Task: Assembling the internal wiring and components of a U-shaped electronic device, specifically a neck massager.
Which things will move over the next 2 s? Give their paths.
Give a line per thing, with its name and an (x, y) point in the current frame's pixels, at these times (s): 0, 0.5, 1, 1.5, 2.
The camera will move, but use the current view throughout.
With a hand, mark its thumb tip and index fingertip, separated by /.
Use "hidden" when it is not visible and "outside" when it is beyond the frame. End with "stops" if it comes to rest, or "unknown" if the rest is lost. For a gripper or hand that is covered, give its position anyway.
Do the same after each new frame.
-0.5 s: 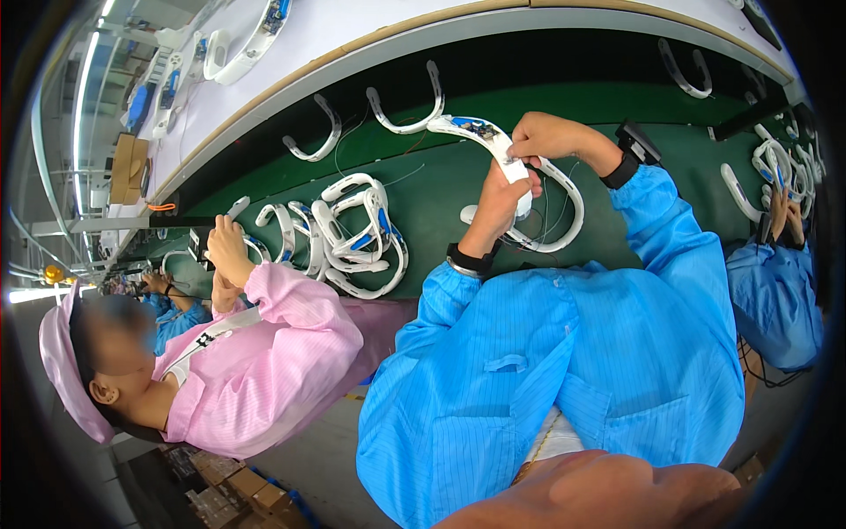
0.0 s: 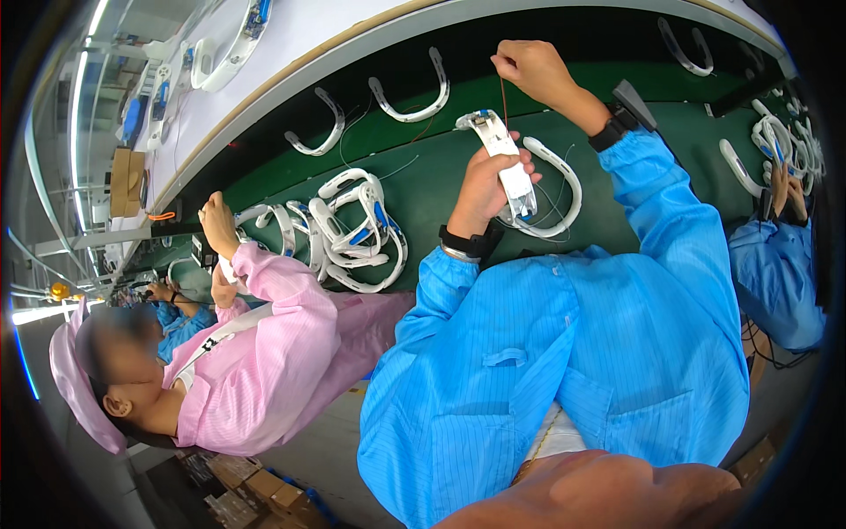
white curved massager housing with wiring and blue batteries: (506, 159) (481, 145) (482, 144) (513, 160) (480, 155)
left hand: (515, 162)/(518, 138) (461, 129)/(457, 120) (463, 126)/(453, 118) (507, 144)/(504, 130) (452, 126)/(457, 117)
right hand: (495, 63)/(507, 65) (522, 163)/(533, 149) (513, 166)/(505, 137) (483, 97)/(487, 109) (556, 102)/(566, 126)

